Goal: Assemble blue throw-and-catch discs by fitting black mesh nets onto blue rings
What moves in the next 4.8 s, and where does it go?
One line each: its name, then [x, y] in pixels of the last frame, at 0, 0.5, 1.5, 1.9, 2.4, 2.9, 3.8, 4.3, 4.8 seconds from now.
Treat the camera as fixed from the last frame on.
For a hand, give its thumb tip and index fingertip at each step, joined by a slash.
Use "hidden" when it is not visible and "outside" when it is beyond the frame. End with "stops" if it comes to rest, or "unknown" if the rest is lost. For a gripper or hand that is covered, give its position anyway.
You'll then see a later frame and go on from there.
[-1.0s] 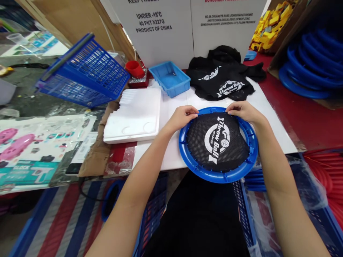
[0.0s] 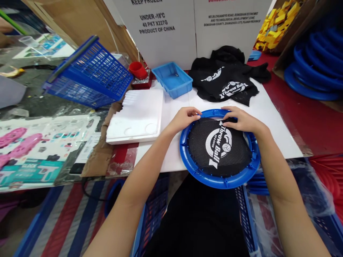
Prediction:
blue ring with black Throw Ball mesh net: [220, 148] [218, 149] [219, 149] [219, 149] [218, 149] [218, 151] [217, 151] [217, 152] [216, 155]
left hand: [200, 117]/[201, 117] [209, 124]/[212, 122] [206, 115]/[207, 115] [206, 115]/[206, 112] [204, 116]/[204, 114] [213, 129]/[216, 122] [208, 115]/[209, 113] [207, 115]/[209, 114] [211, 119]/[212, 120]
right hand: [224, 125]/[222, 123] [222, 126]/[222, 124] [223, 123]/[224, 121] [221, 122]/[221, 121] [221, 122]/[218, 119] [220, 126]/[221, 123] [220, 114]/[217, 116] [217, 114]/[215, 116] [213, 116]/[211, 118]

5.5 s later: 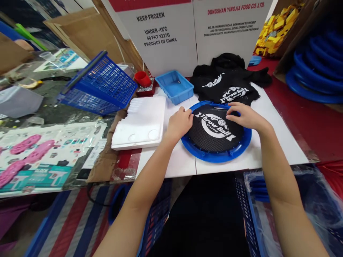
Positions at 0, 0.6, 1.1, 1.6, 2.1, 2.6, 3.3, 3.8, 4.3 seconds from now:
blue ring with black Throw Ball mesh net: [216, 131] [216, 144] [215, 149] [215, 150] [215, 151] [215, 151] [214, 156] stops
left hand: [195, 114]/[194, 117] [207, 133]/[209, 123] [206, 126]/[204, 124] [203, 116]/[204, 118] [203, 116]/[203, 118] [204, 117]/[204, 118] [210, 132]/[208, 129] [208, 122]/[207, 122] [207, 120]/[208, 119]
right hand: [226, 117]/[226, 115] [220, 130]/[218, 121] [218, 123]/[219, 123] [220, 116]/[220, 117] [218, 117]/[220, 118] [218, 118]/[221, 119] [215, 131]/[210, 128] [213, 121]/[213, 123] [213, 120]/[213, 123]

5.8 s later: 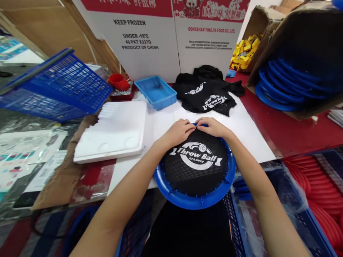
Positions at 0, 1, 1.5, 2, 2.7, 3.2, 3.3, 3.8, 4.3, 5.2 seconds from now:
blue ring with black Throw Ball mesh net: [195, 164] [193, 166] [194, 167] [193, 161] [192, 154] [189, 158] [189, 158] [189, 158] [189, 158] [195, 190]
smooth blue cover ring: hidden outside outside outside [300, 139] [282, 142] [273, 139] [196, 161] [179, 178] hidden
left hand: [193, 129]/[196, 129] [201, 142]/[204, 135] [203, 181]/[214, 151] unknown
right hand: [198, 127]/[195, 129] [201, 130]/[196, 132] [215, 119]/[210, 118] outside [287, 184]/[296, 180] [273, 181]/[277, 180] [269, 177]/[273, 177] [223, 188]/[223, 193] [224, 194]/[216, 181] [224, 237]/[206, 206]

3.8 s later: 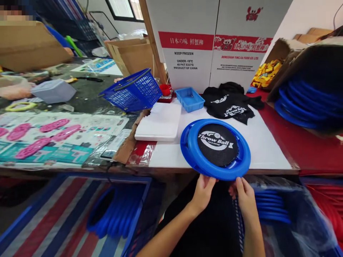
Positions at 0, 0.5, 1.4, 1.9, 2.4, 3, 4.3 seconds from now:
blue ring with black Throw Ball mesh net: [213, 146] [213, 146] [222, 157] [223, 158] [224, 160] [224, 160] [225, 155]
smooth blue cover ring: [219, 148] [213, 146] [220, 156] [220, 158] [223, 162] [224, 162] [227, 155]
left hand: [216, 176]/[216, 173] [217, 171]/[208, 154] [218, 167]/[215, 147] [218, 171]/[216, 150] [228, 178]/[221, 152] [229, 176]/[222, 152] [215, 170]/[215, 173]
right hand: [237, 180]/[236, 186] [239, 178]/[234, 164] [242, 173]/[233, 155] [244, 175]/[226, 159] [253, 187]/[236, 169] [254, 188]/[237, 170] [241, 195]/[220, 184]

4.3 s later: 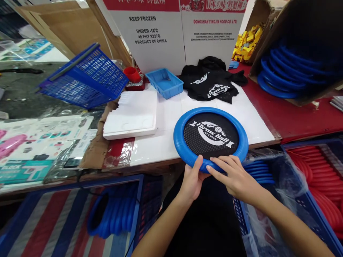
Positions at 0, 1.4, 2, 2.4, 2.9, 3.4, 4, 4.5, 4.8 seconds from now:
blue ring with black Throw Ball mesh net: [211, 139] [207, 146] [208, 148] [209, 148] [213, 152] [214, 153] [216, 150] [214, 149] [213, 151]
smooth blue cover ring: [211, 139] [208, 146] [208, 148] [209, 148] [213, 152] stops
left hand: [201, 157]/[202, 159] [204, 174]/[200, 170] [204, 176]/[200, 172] [204, 175]/[198, 166] [202, 178]/[196, 169] [201, 178]/[199, 170] [205, 177]/[199, 171] [205, 175]/[200, 175] [204, 175]/[201, 171]
right hand: [229, 174]/[208, 168] [227, 150]/[229, 136] [221, 135]/[222, 127] [233, 129]/[235, 116] [236, 117]/[230, 117] [230, 124]/[228, 125] [232, 123]/[227, 116] [230, 125]/[227, 120] [230, 126]/[227, 121]

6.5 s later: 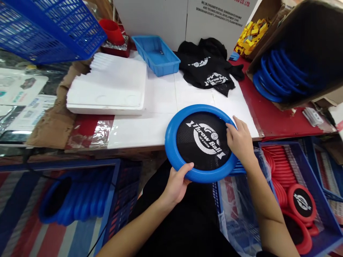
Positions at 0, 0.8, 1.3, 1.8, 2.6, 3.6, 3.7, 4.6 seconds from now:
left hand: [194, 163]/[189, 166] [194, 164]/[189, 165] [197, 163]/[192, 164] [196, 164]/[191, 165] [195, 163]/[191, 160] [185, 165]/[183, 157] [184, 165]/[182, 157] [182, 168]/[180, 157]
right hand: [227, 130]/[223, 122] [223, 136]/[224, 128] [224, 134]/[226, 125] [223, 131]/[225, 126] [237, 129]/[234, 126] [226, 128]/[225, 124] [226, 128]/[225, 125] unknown

